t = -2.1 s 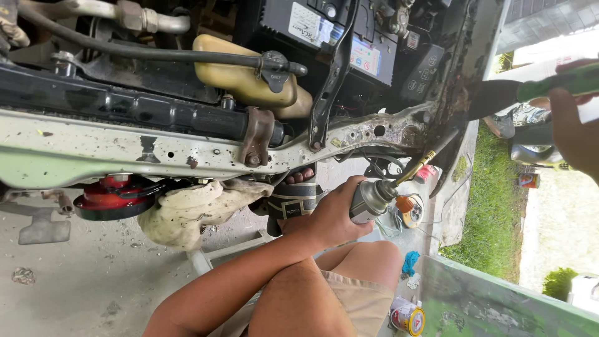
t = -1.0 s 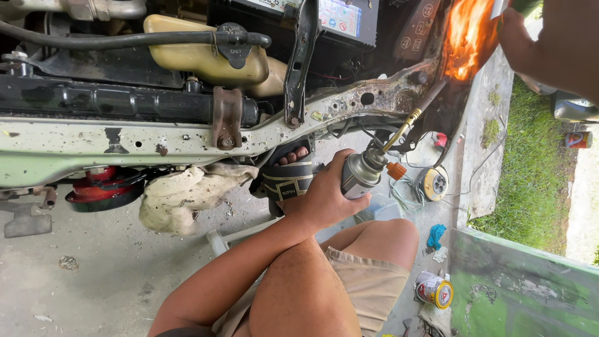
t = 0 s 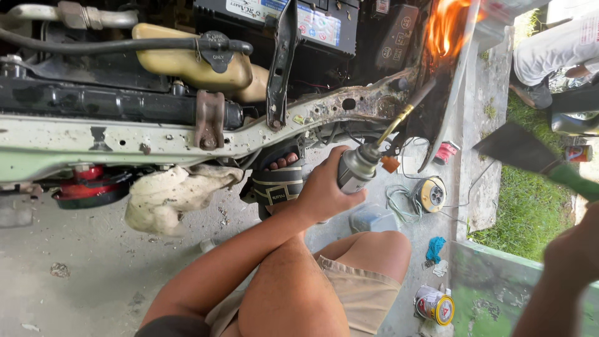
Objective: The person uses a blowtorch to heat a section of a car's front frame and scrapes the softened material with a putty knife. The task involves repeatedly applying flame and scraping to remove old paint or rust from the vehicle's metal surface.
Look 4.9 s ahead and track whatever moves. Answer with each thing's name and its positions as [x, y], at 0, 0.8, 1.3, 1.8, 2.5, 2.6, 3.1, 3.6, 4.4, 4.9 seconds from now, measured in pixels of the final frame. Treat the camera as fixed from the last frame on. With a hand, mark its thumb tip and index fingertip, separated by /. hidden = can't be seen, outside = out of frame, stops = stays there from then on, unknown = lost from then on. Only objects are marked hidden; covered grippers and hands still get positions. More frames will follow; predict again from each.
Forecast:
green-handled putty knife: hidden [460, 218] [455, 220] [502, 172] [503, 32] [507, 36] [508, 29] [505, 28] hidden hidden

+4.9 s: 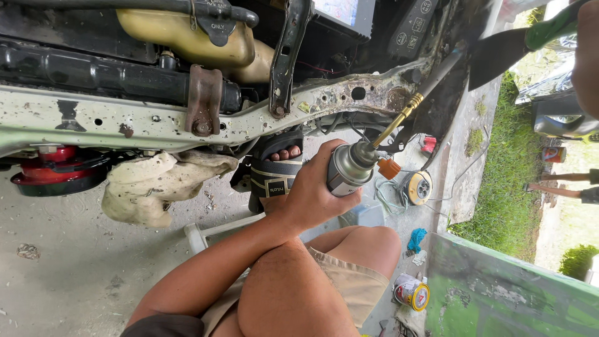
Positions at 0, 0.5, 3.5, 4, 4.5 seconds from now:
gas canister blowtorch: [355, 163] [348, 162] [346, 163] [348, 173] [356, 150]
green-handled putty knife: hidden [496, 48] [580, 109] [430, 191] [412, 189]
left hand: [359, 191]/[348, 146] [356, 189]/[341, 148] [353, 189]/[339, 148] [358, 202]/[347, 152] [349, 200]/[354, 133]

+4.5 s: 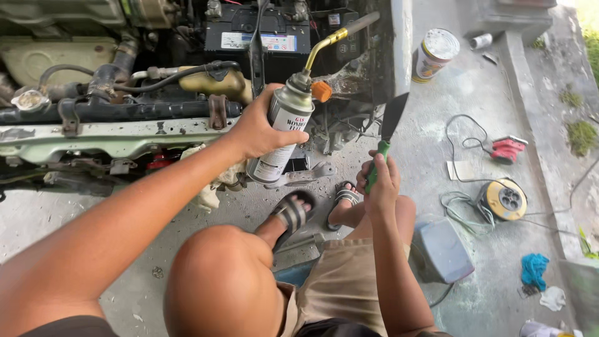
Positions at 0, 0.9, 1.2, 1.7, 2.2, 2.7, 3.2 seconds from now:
gas canister blowtorch: [293, 105] [302, 147] [306, 141] [311, 130] [306, 125] [304, 125] [300, 122]
green-handled putty knife: [385, 144] [388, 105] [388, 78] [380, 75] [387, 75] [385, 61] [372, 47]
left hand: [301, 140]/[291, 96] [316, 165]/[303, 134] [312, 160]/[305, 131] [315, 145]/[312, 119] [310, 145]/[308, 114] [308, 143]/[304, 114] [302, 137]/[302, 115]
right hand: [381, 155]/[372, 153] [384, 115]/[377, 116] [388, 88]/[380, 91] [380, 82]/[373, 87] [385, 84]/[380, 90] [382, 69]/[377, 75] [377, 49]/[366, 58]

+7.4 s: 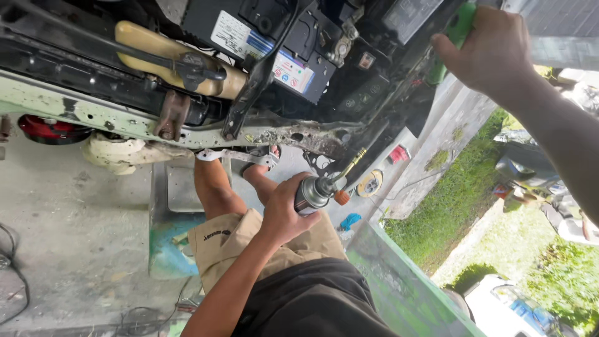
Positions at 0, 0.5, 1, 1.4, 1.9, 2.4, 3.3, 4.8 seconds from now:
gas canister blowtorch: [315, 191] [306, 197] [305, 196] [320, 179] [318, 154] [298, 195] [293, 179] [306, 157]
green-handled putty knife: [451, 42] [441, 71] [469, 134] [395, 215] [291, 229] [269, 237] [268, 221] [300, 217]
left hand: [317, 210]/[309, 175] [311, 214]/[304, 181] [309, 215]/[300, 182] [327, 201]/[315, 163] [318, 185]/[314, 144] [300, 218]/[298, 192] [293, 204]/[291, 164] [297, 182]/[301, 147]
right hand: [442, 26]/[458, 34] [437, 56]/[451, 66] [512, 130]/[514, 140] [397, 239]/[387, 227] [289, 243]/[282, 231] [266, 249]/[260, 238] [265, 234]/[259, 223] [289, 210]/[287, 211]

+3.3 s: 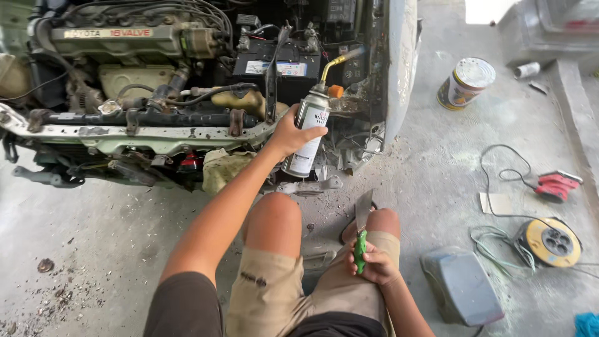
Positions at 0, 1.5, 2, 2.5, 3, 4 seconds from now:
gas canister blowtorch: [314, 110] [321, 98] [314, 118] [330, 122] [335, 128] [334, 136]
green-handled putty knife: [361, 238] [394, 216] [374, 110] [376, 111] [383, 117] [381, 127]
left hand: [324, 130]/[313, 111] [325, 120]/[316, 98] [321, 133]/[314, 115] [330, 140]/[322, 119] [334, 144]/[323, 124] [335, 154]/[324, 133]
right hand: [364, 256]/[353, 245] [376, 213]/[377, 217] [340, 118]/[353, 105] [349, 119]/[355, 110] [359, 125]/[362, 118] [355, 134]/[360, 127]

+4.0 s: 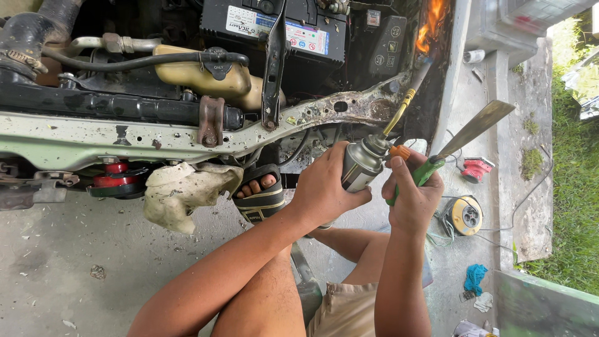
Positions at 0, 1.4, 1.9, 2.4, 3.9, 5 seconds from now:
gas canister blowtorch: [366, 158] [367, 159] [367, 158] [368, 158] [370, 152] [376, 150]
green-handled putty knife: [437, 160] [438, 158] [438, 156] [440, 155] [448, 219] [429, 221]
left hand: [373, 190]/[350, 150] [376, 190]/[352, 150] [375, 190]/[352, 150] [376, 190]/[352, 150] [375, 185]/[358, 154] [381, 179]/[364, 150]
right hand: [396, 160]/[401, 150] [399, 159]/[401, 149] [400, 157]/[402, 149] [401, 157]/[403, 149] [433, 223]/[426, 214] [418, 234]/[413, 226]

